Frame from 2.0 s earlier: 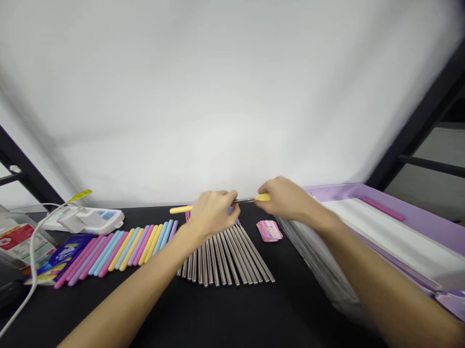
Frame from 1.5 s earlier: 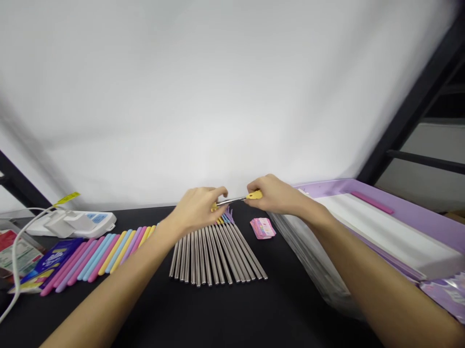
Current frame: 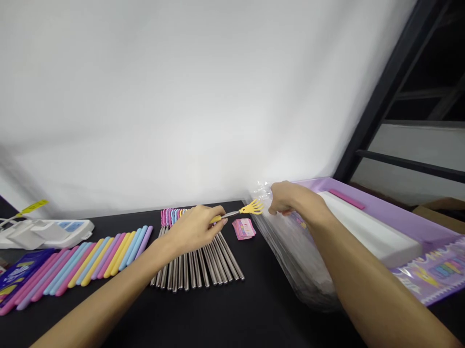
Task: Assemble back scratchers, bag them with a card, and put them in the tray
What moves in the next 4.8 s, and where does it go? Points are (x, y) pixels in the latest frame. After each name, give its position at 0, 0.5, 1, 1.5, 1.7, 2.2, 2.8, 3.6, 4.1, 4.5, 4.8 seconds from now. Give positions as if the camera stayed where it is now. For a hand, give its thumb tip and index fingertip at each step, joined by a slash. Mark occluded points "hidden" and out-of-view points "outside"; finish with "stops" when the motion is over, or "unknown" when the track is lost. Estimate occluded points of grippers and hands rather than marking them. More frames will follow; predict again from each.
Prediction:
yellow back scratcher: (230, 214) (227, 210) (223, 207) (217, 209) (215, 208) (214, 207) (214, 217) (207, 207) (211, 208) (211, 206) (210, 203)
clear plastic bag: (287, 235) (290, 233) (273, 215) (264, 208) (260, 195) (250, 176) (242, 167) (260, 153) (260, 154) (256, 157) (263, 149)
left hand: (225, 220)/(223, 223) (223, 217)/(222, 220) (218, 214)/(218, 218) (213, 216)/(210, 222) (211, 215)/(207, 221) (211, 216)/(206, 221) (209, 222)/(205, 228) (203, 213)/(200, 215) (206, 215)/(204, 217) (209, 214)/(204, 215) (210, 211)/(205, 214)
right hand: (277, 214)/(280, 214) (282, 206)/(280, 208) (263, 193)/(260, 190) (245, 189)/(254, 192) (249, 186)/(245, 178) (248, 184)/(251, 166) (237, 175)/(248, 181) (241, 175)/(247, 178) (240, 170)/(248, 174) (240, 169)/(246, 176) (237, 173)/(242, 180)

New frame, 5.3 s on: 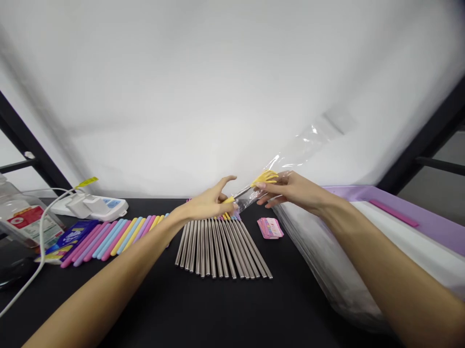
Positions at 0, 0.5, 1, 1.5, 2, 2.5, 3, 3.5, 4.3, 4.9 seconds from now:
yellow back scratcher: (243, 191) (246, 192) (263, 187) (274, 179) (279, 178) (264, 191) (267, 190) (265, 190) (257, 258) (251, 270)
clear plastic bag: (292, 159) (291, 159) (286, 169) (283, 174) (288, 172) (271, 184) (269, 188) (268, 188) (258, 261) (252, 272)
left hand: (240, 206)/(240, 184) (243, 206)/(242, 214) (247, 213)/(244, 213) (247, 217)/(245, 211) (238, 221)/(245, 202) (244, 214)/(249, 203) (232, 245)/(250, 200) (250, 220)/(237, 205) (250, 198)/(242, 181) (249, 217)/(243, 193)
right hand: (257, 186)/(253, 189) (260, 178)/(256, 177) (263, 177)/(263, 177) (264, 179)/(263, 178) (267, 179)/(266, 177) (255, 194)/(252, 189) (257, 191)/(257, 187) (256, 192)/(258, 189) (261, 263)/(253, 255) (277, 243)/(268, 218)

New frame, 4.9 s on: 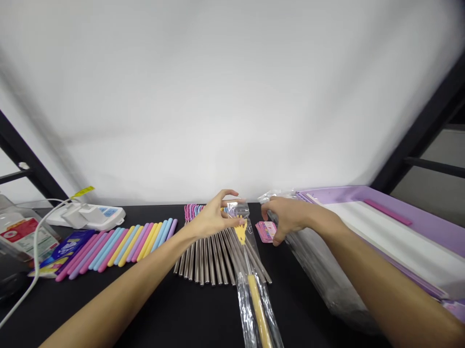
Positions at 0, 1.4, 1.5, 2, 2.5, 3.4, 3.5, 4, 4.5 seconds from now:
yellow back scratcher: (251, 276) (253, 287) (252, 286) (252, 286) (251, 284) (257, 266) (269, 242) (368, 209) (363, 239)
clear plastic bag: (251, 278) (254, 287) (254, 286) (252, 286) (252, 285) (259, 271) (273, 250) (367, 209) (362, 239)
pink label card: (267, 231) (251, 200) (248, 199) (248, 201) (247, 203) (240, 194) (234, 182) (315, 166) (324, 193)
left hand: (247, 222)/(240, 198) (254, 231)/(248, 196) (254, 231)/(248, 194) (253, 231)/(244, 188) (253, 231)/(241, 189) (250, 210)/(234, 181) (248, 194)/(230, 172) (313, 201)/(309, 193) (332, 219)/(335, 212)
right hand: (276, 247)/(266, 221) (254, 199)/(253, 201) (251, 196)/(250, 198) (252, 202)/(246, 192) (249, 201)/(253, 203) (249, 204)/(259, 199) (254, 209)/(264, 205) (345, 201)/(346, 192) (352, 229)/(350, 221)

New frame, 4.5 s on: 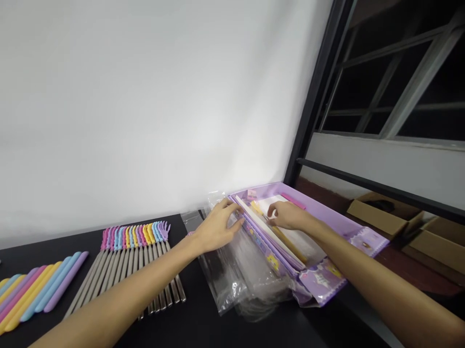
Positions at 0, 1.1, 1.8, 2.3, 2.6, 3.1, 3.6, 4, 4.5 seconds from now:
yellow back scratcher: (276, 230) (252, 218) stops
clear plastic bag: (276, 230) (246, 221) stops
clear plastic bag: (217, 269) (217, 269) (218, 268) (236, 252) (245, 244) (228, 257) hidden hidden hidden
metal shaft with purple claw: (174, 266) (174, 266) (174, 266) (174, 266) (174, 266) (174, 266) (174, 266) (156, 253) (111, 212)
purple handle grip: (67, 281) (67, 281) (67, 281) (67, 281) (67, 281) (67, 281) (67, 281) (57, 293) (45, 299)
left hand: (243, 221)/(248, 213) (171, 219)/(173, 225) (178, 234)/(180, 236) (186, 235)/(185, 239) (195, 241)/(199, 242) (146, 229)/(149, 237) (77, 260)/(92, 256) (59, 273)/(80, 263) (63, 279)/(91, 260)
right hand: (269, 223)/(269, 216) (205, 234)/(205, 229) (201, 238)/(202, 229) unknown

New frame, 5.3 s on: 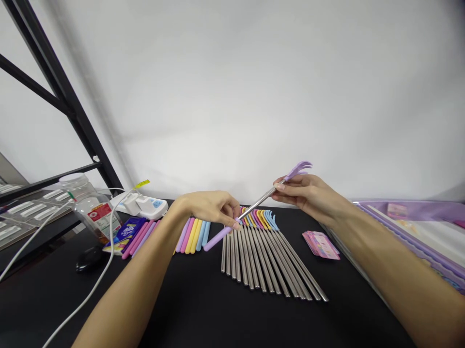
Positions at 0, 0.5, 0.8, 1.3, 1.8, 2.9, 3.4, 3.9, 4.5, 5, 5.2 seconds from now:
metal shaft with purple claw: (271, 192) (262, 197) (260, 207) (262, 209) (259, 208) (244, 191) (240, 194) (255, 194) (262, 201) (276, 200) (275, 203)
purple handle grip: (219, 237) (231, 205) (235, 209) hidden hidden (145, 178) (141, 177) (177, 188) (237, 199) (242, 197) (241, 206)
left hand: (245, 230)/(233, 224) (244, 212)/(233, 216) (245, 216)/(229, 219) (256, 215)/(243, 223) (240, 211)/(231, 217) (216, 188)/(218, 186) (223, 194)/(224, 194) (218, 195)/(215, 197) (242, 203)/(238, 207) (257, 200)/(249, 207) (254, 205)/(252, 204)
right hand: (274, 186)/(275, 187) (268, 193)/(268, 195) (266, 209)/(269, 212) (264, 210)/(266, 219) (266, 217)/(282, 224) (285, 200)/(301, 207) (278, 204)/(291, 213) (298, 200)/(307, 206) (279, 204)/(285, 212) (284, 207)/(292, 210) (287, 212)/(290, 207)

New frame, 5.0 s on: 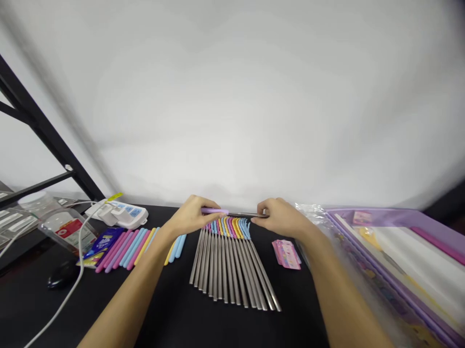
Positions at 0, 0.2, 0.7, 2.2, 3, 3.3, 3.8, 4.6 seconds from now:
metal shaft with purple claw: (246, 215) (244, 218) (237, 228) (256, 212) (260, 216) (258, 210) (263, 212) (277, 227)
purple handle grip: (214, 211) (212, 220) (220, 230) hidden (218, 219) (240, 214) (172, 210) (259, 225)
left hand: (225, 217)/(220, 221) (222, 222)/(223, 218) (222, 232)/(223, 223) (193, 213)/(195, 211) (214, 223)/(214, 216) (252, 218)/(242, 227) unknown
right hand: (255, 220)/(262, 223) (255, 226)/(260, 220) (236, 229)/(239, 230) (312, 222)/(335, 225) (297, 216)/(302, 224) (260, 213)/(261, 216) (364, 215)/(375, 224) (284, 233)/(276, 220)

